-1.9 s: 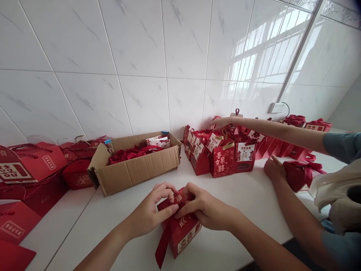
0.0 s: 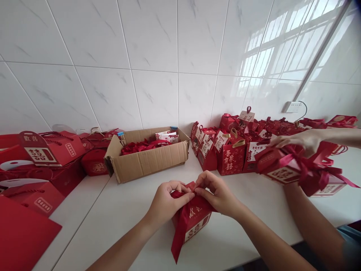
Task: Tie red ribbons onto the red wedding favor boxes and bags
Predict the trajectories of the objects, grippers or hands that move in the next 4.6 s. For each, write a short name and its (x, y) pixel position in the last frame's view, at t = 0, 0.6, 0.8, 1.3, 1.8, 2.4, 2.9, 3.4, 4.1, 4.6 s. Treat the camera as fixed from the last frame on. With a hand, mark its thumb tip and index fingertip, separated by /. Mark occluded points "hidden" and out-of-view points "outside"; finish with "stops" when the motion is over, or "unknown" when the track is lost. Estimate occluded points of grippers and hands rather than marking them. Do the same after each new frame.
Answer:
red favor box with ribbon bow: (193, 217) (191, 218) (190, 220) (190, 221) (189, 221) (186, 212) stops
left hand: (194, 193)/(187, 200) (195, 198)/(189, 200) (194, 193)/(188, 200) (195, 199)/(188, 203) (193, 200)/(180, 205) (164, 181)/(162, 183) (157, 182)/(159, 177) stops
right hand: (196, 189)/(198, 189) (201, 185)/(206, 184) (202, 185)/(204, 184) (199, 184)/(210, 195) (201, 183)/(213, 192) (190, 182)/(196, 189) (195, 184)/(192, 178) stops

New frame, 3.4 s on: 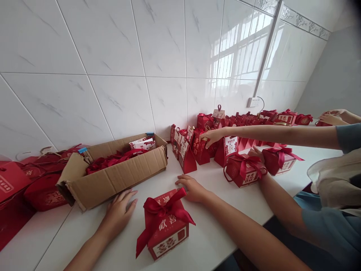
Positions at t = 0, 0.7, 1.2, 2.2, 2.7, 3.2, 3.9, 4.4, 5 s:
red favor box with ribbon bow: (166, 226) (166, 226) (166, 226) (166, 226) (198, 139) (194, 124) stops
left hand: (135, 199)/(138, 193) (133, 198)/(136, 192) (134, 198)/(137, 192) (135, 199)/(138, 193) (135, 202)/(138, 195) (133, 202)/(137, 195) (99, 224)/(104, 214) unknown
right hand: (178, 191)/(174, 185) (178, 190)/(174, 184) (179, 191)/(175, 183) (206, 257)/(165, 203) (198, 153)/(199, 129) (188, 129)/(193, 118) (174, 205)/(164, 198) (174, 208)/(167, 202) (173, 206)/(167, 202)

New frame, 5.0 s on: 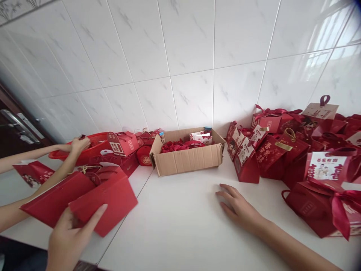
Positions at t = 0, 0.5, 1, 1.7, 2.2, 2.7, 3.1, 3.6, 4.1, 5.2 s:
plain red favor bag: (107, 202) (212, 201) (219, 203) (222, 201) (221, 204) (223, 204) (220, 199) (218, 199) (215, 200) (226, 221)
white folded card with wedding couple print: hidden hidden hidden (204, 133) (208, 155) (206, 161) (218, 173) (218, 193) (216, 193) (225, 214)
left hand: (107, 203)/(96, 199) (202, 186)/(201, 178) (206, 181)/(204, 185) (203, 126)/(201, 123) (198, 143)/(193, 152) (192, 153)/(190, 158) (206, 162)/(205, 156) (214, 183)/(211, 176) (212, 181)/(207, 180) (179, 173)/(181, 174)
right hand: (223, 203)/(217, 195) (221, 190)/(224, 165) (227, 186)/(226, 185) (228, 184)/(227, 186) (228, 185)/(227, 185) (231, 185)/(229, 184) (227, 189)/(238, 171) (234, 185)/(231, 185) (225, 187)/(228, 178) (220, 196)/(218, 173)

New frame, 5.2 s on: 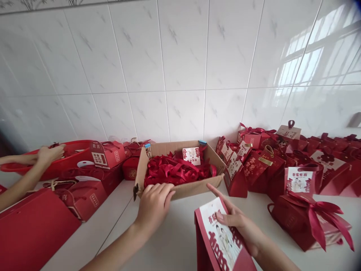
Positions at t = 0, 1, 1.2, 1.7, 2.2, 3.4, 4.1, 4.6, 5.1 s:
plain red favor bag: (223, 242) (214, 242) (213, 240) (214, 227) (212, 205) (214, 210) (208, 206) (206, 203) (215, 206)
white folded card with wedding couple print: (221, 233) (212, 236) (210, 234) (208, 223) (207, 190) (215, 204) (211, 201) (207, 190) (216, 197)
red handle strap with gold stud: hidden hidden hidden (179, 150) (151, 164) (194, 228) (191, 188) (181, 168) (167, 152)
cardboard box of red ribbons: (178, 172) (177, 180) (175, 181) (174, 177) (181, 167) stops
left hand: (172, 189)/(174, 190) (181, 156)/(179, 152) (180, 156)/(180, 156) (178, 142)/(176, 145) (177, 146)/(175, 144) (216, 181)/(215, 180) (206, 186)/(214, 173) (202, 167)/(207, 165) (200, 160)/(198, 159)
right hand: (216, 214)/(211, 188) (213, 224)/(210, 192) (213, 223)/(208, 189) (214, 227)/(206, 186) (207, 180)/(203, 163) (221, 200)/(224, 185) (212, 188)/(210, 172) (208, 176)/(205, 163) (220, 193)/(227, 192)

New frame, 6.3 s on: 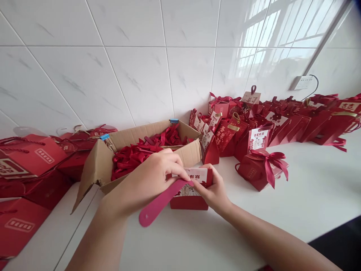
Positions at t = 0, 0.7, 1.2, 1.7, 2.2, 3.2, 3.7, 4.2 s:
plain red favor bag: (191, 192) (191, 193) (194, 198) (193, 187) (180, 172) (182, 157) (184, 155) (183, 149)
white folded card with wedding couple print: (192, 183) (194, 185) (196, 193) (190, 186) (149, 174) (166, 148) (170, 142) (167, 130)
red handle strap with gold stud: (164, 200) (169, 193) (185, 167) (180, 154) (153, 168) (153, 185) (155, 193) (154, 171)
left hand: (182, 176)/(194, 186) (186, 174)/(188, 176) (197, 181)/(193, 184) (165, 161)/(167, 140) (154, 156)/(161, 152) (162, 176)/(176, 170) (159, 180)/(178, 173) (168, 170)/(168, 148)
right hand: (190, 182)/(199, 177) (190, 185)/(198, 182) (193, 183)/(199, 181) (191, 181)/(197, 178) (173, 184)/(174, 186) (180, 171)/(178, 173) (184, 167)/(185, 172) (187, 159)/(186, 168)

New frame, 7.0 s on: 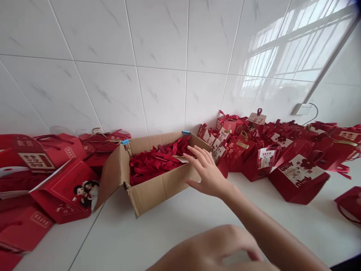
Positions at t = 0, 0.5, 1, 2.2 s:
cardboard box of red ribbons: (161, 172) (176, 164) (172, 155) (178, 161)
right hand: (188, 177)/(183, 157) (181, 178)/(182, 175) (179, 166)/(177, 165) (190, 196)/(179, 187)

